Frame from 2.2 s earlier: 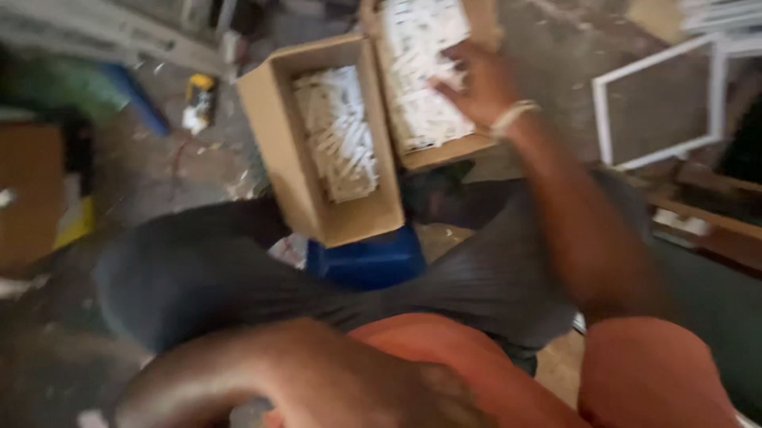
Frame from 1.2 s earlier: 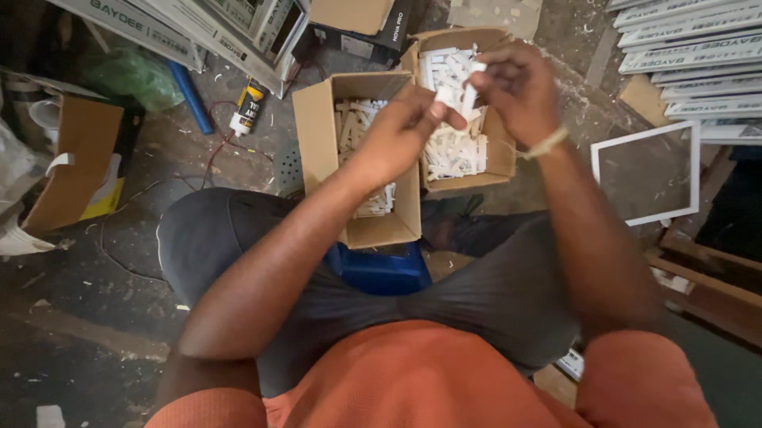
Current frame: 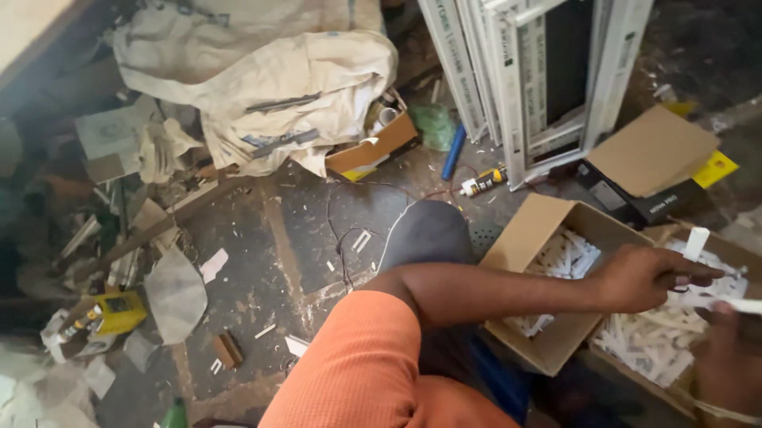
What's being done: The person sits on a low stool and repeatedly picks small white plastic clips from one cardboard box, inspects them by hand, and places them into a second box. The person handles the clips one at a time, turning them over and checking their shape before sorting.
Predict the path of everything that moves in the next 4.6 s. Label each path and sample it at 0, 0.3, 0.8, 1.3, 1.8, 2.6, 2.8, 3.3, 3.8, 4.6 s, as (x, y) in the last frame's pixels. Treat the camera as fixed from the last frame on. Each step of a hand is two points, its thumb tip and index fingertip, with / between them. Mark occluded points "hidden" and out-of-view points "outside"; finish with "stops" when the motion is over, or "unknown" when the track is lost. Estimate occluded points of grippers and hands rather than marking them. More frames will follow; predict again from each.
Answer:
white plastic clip: (695, 244) (708, 266) (731, 307) (712, 295) (706, 320) (686, 323) (712, 331) hidden hidden hidden
white plastic clip: (732, 304) (740, 298) (720, 319) (734, 327) (710, 361) (713, 326) (734, 330) hidden hidden hidden
left hand: (684, 280)/(729, 269) (666, 305)/(751, 261) (638, 311)/(727, 293) (667, 301)/(757, 276) (655, 326)/(739, 286) (646, 327)/(740, 268) (656, 326)/(753, 290) outside outside (671, 372)/(707, 371)
right hand: (707, 306)/(718, 290) (716, 310)/(726, 303) (697, 327)/(749, 320) (713, 330)/outside (687, 325)/(709, 330) (716, 339)/(717, 320) (747, 349)/(746, 340) (692, 322)/(690, 309) (672, 364)/(691, 364) (644, 328)/(670, 324)

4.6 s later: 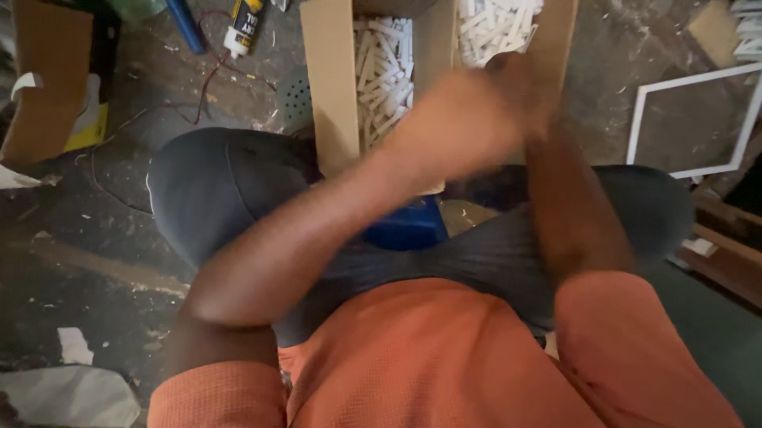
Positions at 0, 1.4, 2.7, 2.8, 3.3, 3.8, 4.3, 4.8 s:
white plastic clip: hidden (507, 16) (498, 31) (497, 31) (500, 26) (530, 22) (525, 33) (537, 35)
white plastic clip: hidden (577, 28) (546, 22) (548, 22) (544, 27) (534, 24) (538, 25) (565, 25)
left hand: (512, 124)/(538, 101) (516, 65)/(507, 32) (495, 64)/(500, 41) (492, 63)/(500, 38) (493, 61)/(501, 33) (503, 62)/outside (495, 86)/outside (510, 63)/outside
right hand: (470, 75)/(486, 53) outside (548, 24)/(564, 1) (545, 29)/(565, 5) (544, 26)/(568, 5) (526, 36)/(549, 14) (516, 46)/(543, 28) (559, 39)/(571, 17)

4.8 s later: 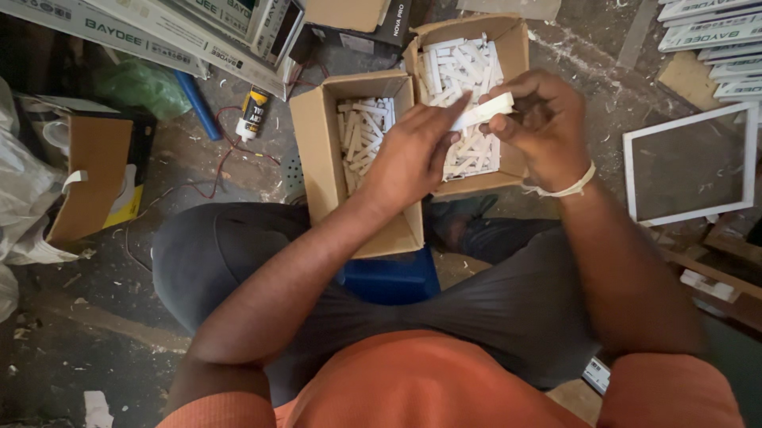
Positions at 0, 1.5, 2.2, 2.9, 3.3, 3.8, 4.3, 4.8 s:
white plastic clip: hidden hidden hidden hidden (454, 92) (431, 102) (423, 99) (433, 92)
white plastic clip: hidden hidden hidden (473, 122) (492, 95) (481, 117) (440, 85) (458, 83)
left hand: (455, 139)/(470, 87) (397, 110)/(397, 81) (400, 89)/(397, 65) (410, 104)/(405, 79) (466, 132)/(448, 98) (433, 122)/(437, 108) (417, 87)/(424, 76) (434, 116)/(438, 87)
right hand: (490, 119)/(499, 100) (464, 170)/(459, 115) (448, 155)/(445, 126) (455, 146)/(464, 126) (479, 95)/(487, 95) (455, 117)/(471, 113) (453, 114)/(461, 102) (453, 114)/(462, 93)

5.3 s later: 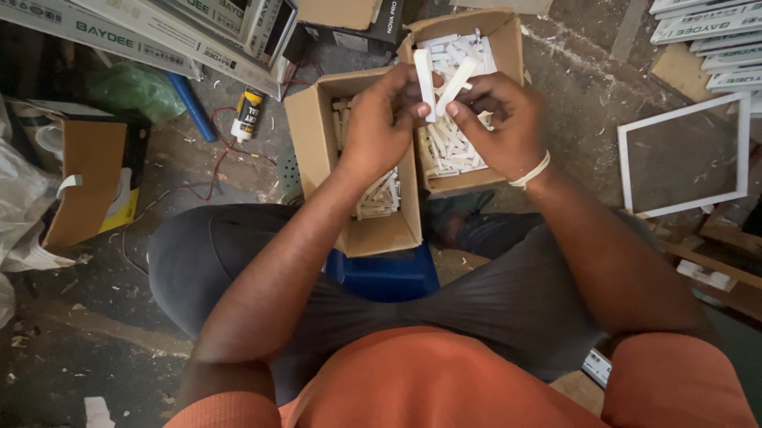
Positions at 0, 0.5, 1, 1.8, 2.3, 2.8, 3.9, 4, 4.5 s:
white plastic clip: (425, 83) (429, 84) (452, 100) (452, 111) (466, 121) (448, 97) hidden hidden hidden
white plastic clip: (455, 86) (446, 91) (473, 140) (466, 92) (481, 106) (480, 88) hidden hidden hidden
left hand: (424, 106)/(431, 77) (421, 107)/(429, 69) (425, 141)/(452, 64) (449, 144)/(458, 66) (445, 150)/(462, 70) (416, 115)/(441, 88) (397, 53)/(382, 34) (391, 57)/(374, 41) (399, 55)/(386, 41)
right hand: (454, 107)/(466, 95) (444, 114)/(456, 99) (443, 131)/(452, 128) (468, 108)/(478, 103) (492, 108)/(488, 76) (484, 89)/(486, 76) (434, 126)/(447, 120) (425, 137)/(441, 121) (416, 151)/(429, 127)

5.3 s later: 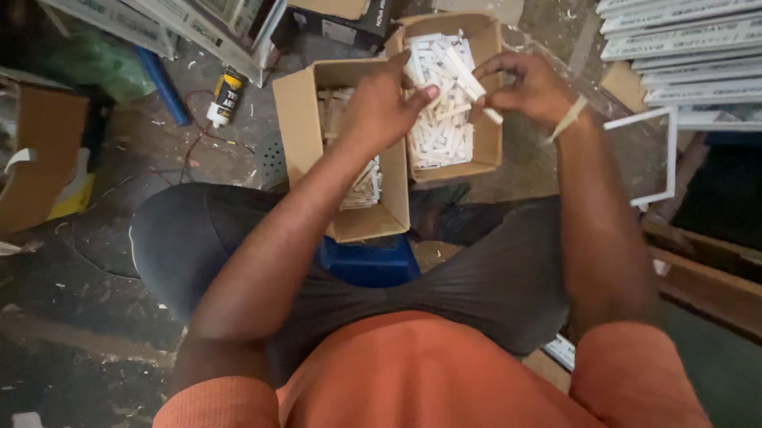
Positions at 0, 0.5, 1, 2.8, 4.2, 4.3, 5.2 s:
white plastic clip: (416, 71) (390, 59) (422, 80) (427, 67) (424, 91) (429, 78) (430, 61)
white plastic clip: (472, 86) (446, 102) (452, 81) (440, 51) hidden hidden (465, 59)
left hand: (434, 88)/(413, 53) (400, 52)/(393, 47) (427, 84)/(422, 62) (426, 59)/(427, 37) (447, 104)/(447, 69) unknown
right hand: (479, 105)/(471, 82) (450, 109)/(440, 67) (451, 93)/(473, 51) (438, 85)/(453, 51) (409, 77)/(414, 70) (416, 78)/(421, 71) (448, 95)/(458, 76)

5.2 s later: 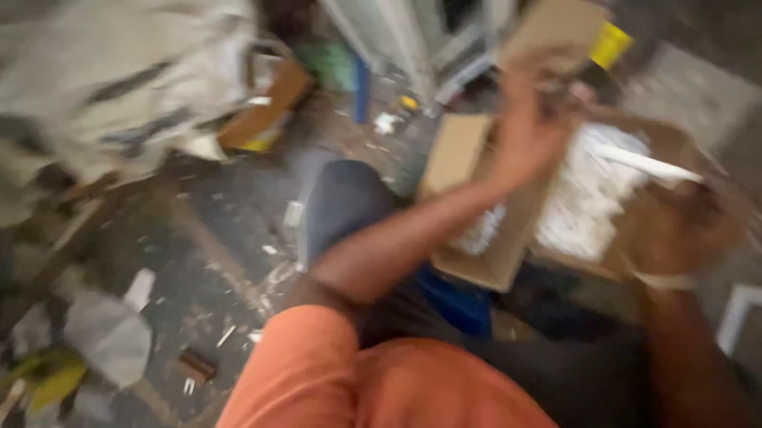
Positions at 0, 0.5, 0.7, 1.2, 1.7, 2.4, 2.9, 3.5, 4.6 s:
white plastic clip: hidden hidden hidden hidden hidden hidden (597, 179) (588, 150) (596, 147)
left hand: (584, 96)/(564, 59) (554, 91)/(531, 75) (554, 84)/(532, 68) (555, 79)/(537, 63) (551, 84)/(546, 73) (561, 78)/(554, 61) (618, 197)/(607, 167) (607, 167)/(602, 154) (601, 173)/(606, 156)
right hand: (629, 198)/(651, 184) (601, 203)/(612, 191) (592, 231)/(602, 213) (547, 227)/(556, 186) (547, 202)/(567, 198) (554, 211)/(587, 223) (599, 198)/(610, 187) (656, 184)/(670, 183) (610, 188)/(620, 164)

